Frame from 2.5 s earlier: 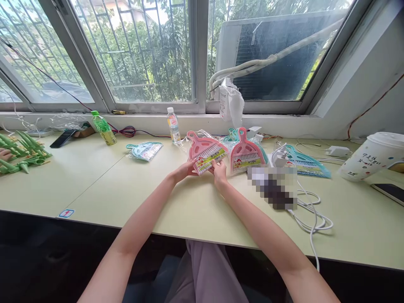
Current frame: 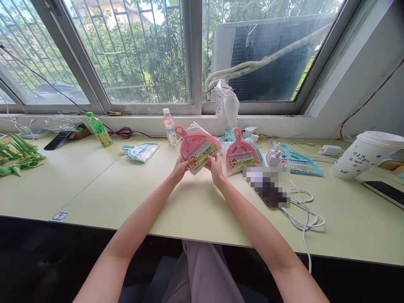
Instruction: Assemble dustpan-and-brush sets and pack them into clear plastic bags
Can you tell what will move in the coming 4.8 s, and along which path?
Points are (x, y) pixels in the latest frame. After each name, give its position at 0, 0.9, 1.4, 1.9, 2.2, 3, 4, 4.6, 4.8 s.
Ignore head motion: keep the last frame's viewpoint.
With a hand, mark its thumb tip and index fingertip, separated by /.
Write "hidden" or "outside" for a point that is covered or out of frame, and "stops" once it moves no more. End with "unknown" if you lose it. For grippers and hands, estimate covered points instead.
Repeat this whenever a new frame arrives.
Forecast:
bagged pink dustpan set: (198, 149) (200, 147) (194, 150) (184, 154) (186, 157) (187, 161) (190, 159) (199, 152) (197, 153)
left hand: (196, 159)/(194, 150) (198, 158)/(195, 153) (190, 158)/(190, 153) (175, 160)/(179, 155) (177, 161)/(182, 159) (179, 163)/(184, 158) (183, 170)/(186, 157) (187, 159)/(180, 146) (188, 160)/(185, 152)
right hand: (207, 155)/(208, 153) (208, 154)/(211, 151) (213, 156)/(209, 156) (209, 163)/(203, 150) (209, 162)/(201, 153) (205, 159)/(203, 161) (205, 161)/(209, 153) (212, 160)/(210, 159) (211, 160)/(209, 160)

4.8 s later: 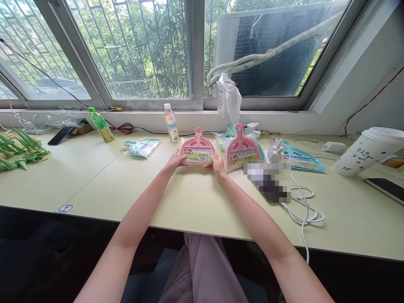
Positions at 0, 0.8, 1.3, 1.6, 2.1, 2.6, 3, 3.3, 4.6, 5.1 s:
bagged pink dustpan set: (198, 149) (196, 151) (198, 148) (212, 143) (205, 143) stops
teal dustpan: (143, 147) (143, 147) (143, 147) (143, 147) (142, 147) (151, 156) (166, 187) (179, 178) (187, 155) (193, 161)
teal hand brush: (144, 147) (144, 147) (144, 147) (144, 147) (144, 146) (151, 155) (165, 184) (179, 176) (185, 155) (191, 160)
colorful paper label card: hidden hidden hidden hidden hidden (156, 160) (165, 195) (181, 187) (196, 165) (202, 162)
clear plastic bag: (148, 148) (148, 148) (148, 148) (148, 148) (147, 148) (148, 155) (165, 189) (180, 182) (186, 154) (192, 160)
left hand: (190, 156)/(187, 148) (182, 156)/(183, 155) (181, 153)/(178, 153) (195, 146)/(192, 148) (167, 148)/(163, 142) (154, 171)/(158, 170) (145, 173)/(146, 173) (175, 172)/(175, 156) (175, 153)/(180, 153) (175, 151)/(179, 157)
right hand: (212, 156)/(210, 156) (208, 155)/(206, 155) (202, 158)/(207, 146) (200, 160)/(201, 148) (199, 164)/(195, 154) (195, 170)/(190, 168) (185, 173)/(183, 166) (191, 166)/(190, 158) (197, 159)/(200, 155) (202, 157)/(208, 155)

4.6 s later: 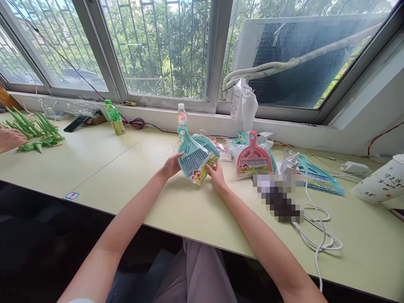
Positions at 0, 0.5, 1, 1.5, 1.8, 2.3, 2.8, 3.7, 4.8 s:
teal dustpan: (196, 157) (202, 164) (193, 172) (207, 165) (204, 168) (191, 161) (185, 170) (204, 169) (165, 172)
teal hand brush: (194, 157) (200, 163) (194, 171) (207, 163) (204, 166) (190, 160) (185, 168) (202, 167) (209, 180)
colorful paper label card: (205, 169) (211, 166) (204, 170) (215, 164) (213, 166) (208, 165) (221, 149) stops
clear plastic bag: (199, 157) (204, 164) (191, 169) (154, 150) (147, 151) stops
left hand: (185, 154)/(189, 155) (184, 151)/(187, 158) (184, 155)/(183, 155) (148, 153)/(135, 149) (150, 150)/(135, 141) (182, 150)/(182, 156) (182, 157)/(181, 160) (198, 160)/(200, 156) (166, 158)/(167, 158)
right hand: (206, 163)/(209, 159) (211, 161)/(217, 159) (204, 163)/(208, 157) (217, 160)/(221, 157) (214, 161)/(219, 158) (212, 158)/(211, 167) (210, 159)/(205, 163) (203, 161)/(206, 161) (207, 172)/(211, 172)

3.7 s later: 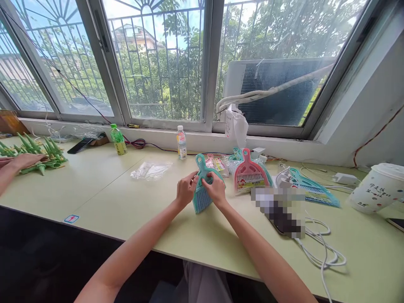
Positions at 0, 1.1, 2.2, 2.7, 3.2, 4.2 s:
teal dustpan: (205, 185) (167, 190) (200, 203) (211, 203) (210, 200) (208, 195)
teal hand brush: (203, 183) (210, 196) (199, 200) (209, 201) (210, 198) (206, 194)
left hand: (199, 177)/(201, 173) (168, 176)/(168, 176) (184, 185)/(186, 188) (194, 185)/(198, 183) (192, 184)/(196, 185) (201, 191)/(204, 185)
right hand: (203, 178)/(206, 177) (208, 188)/(211, 188) (200, 190)/(203, 192) (202, 188)/(206, 190) (202, 185)/(203, 187) (205, 182)/(206, 178)

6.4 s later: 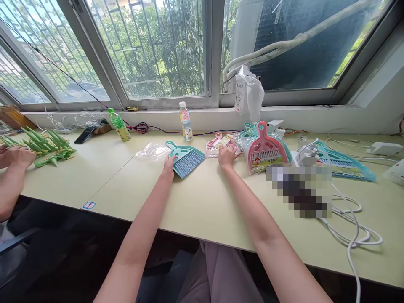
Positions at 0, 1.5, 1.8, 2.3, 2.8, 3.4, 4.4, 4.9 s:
teal dustpan: (186, 159) (179, 160) (181, 157) (184, 158) (182, 158) (186, 155) (187, 149) (188, 150)
teal hand brush: (186, 158) (178, 161) (179, 154) (183, 159) (181, 158) (185, 153) (187, 147) (188, 148)
colorful paper label card: (225, 142) (178, 151) (179, 163) (187, 154) (189, 152) (187, 164) (194, 154) (194, 154)
left hand: (178, 156)/(176, 153) (171, 149)/(177, 150) (173, 152)/(176, 150) (179, 160)/(173, 145) (176, 154)/(174, 147) (181, 158)/(179, 147) (182, 158)/(178, 144) (184, 162)/(180, 147)
right hand: (221, 146)/(220, 146) (191, 159)/(187, 160) (187, 151)/(184, 164) (202, 152)/(196, 151) (200, 153)/(195, 152) (198, 156)/(194, 155) (195, 156)/(198, 150) (195, 155)/(199, 150)

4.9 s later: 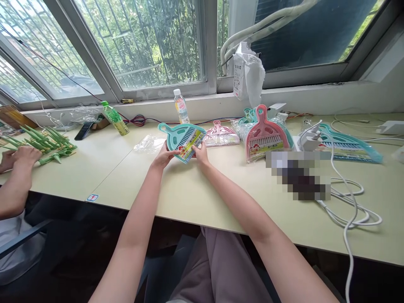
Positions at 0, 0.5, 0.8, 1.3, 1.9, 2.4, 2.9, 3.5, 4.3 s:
teal dustpan: (184, 141) (185, 141) (187, 140) (186, 142) (184, 146) (184, 148) (183, 148) (175, 150) (184, 142)
teal hand brush: (184, 138) (185, 138) (186, 139) (185, 140) (183, 144) (182, 147) (182, 146) (175, 149) (182, 140)
colorful paper label card: (191, 144) (192, 145) (193, 144) (192, 145) (190, 148) (189, 150) (189, 149) (182, 152) (189, 145)
clear plastic bag: (148, 145) (148, 145) (148, 143) (142, 155) (147, 151) (151, 149) (152, 147) (147, 138) (150, 133)
left hand: (181, 152)/(176, 138) (180, 148)/(177, 138) (164, 145)/(159, 138) (165, 152)/(160, 149) (163, 152)/(161, 150) (156, 155)/(162, 150) (158, 154)/(161, 151) (142, 147)/(143, 144) (151, 139)/(133, 138)
right hand: (192, 145)/(196, 139) (192, 145)/(196, 140) (194, 146)/(197, 140) (193, 146)/(197, 140) (192, 148)/(195, 141) (190, 148)/(193, 142) (191, 149)/(193, 143) (186, 151)/(187, 144) (191, 146)/(194, 142)

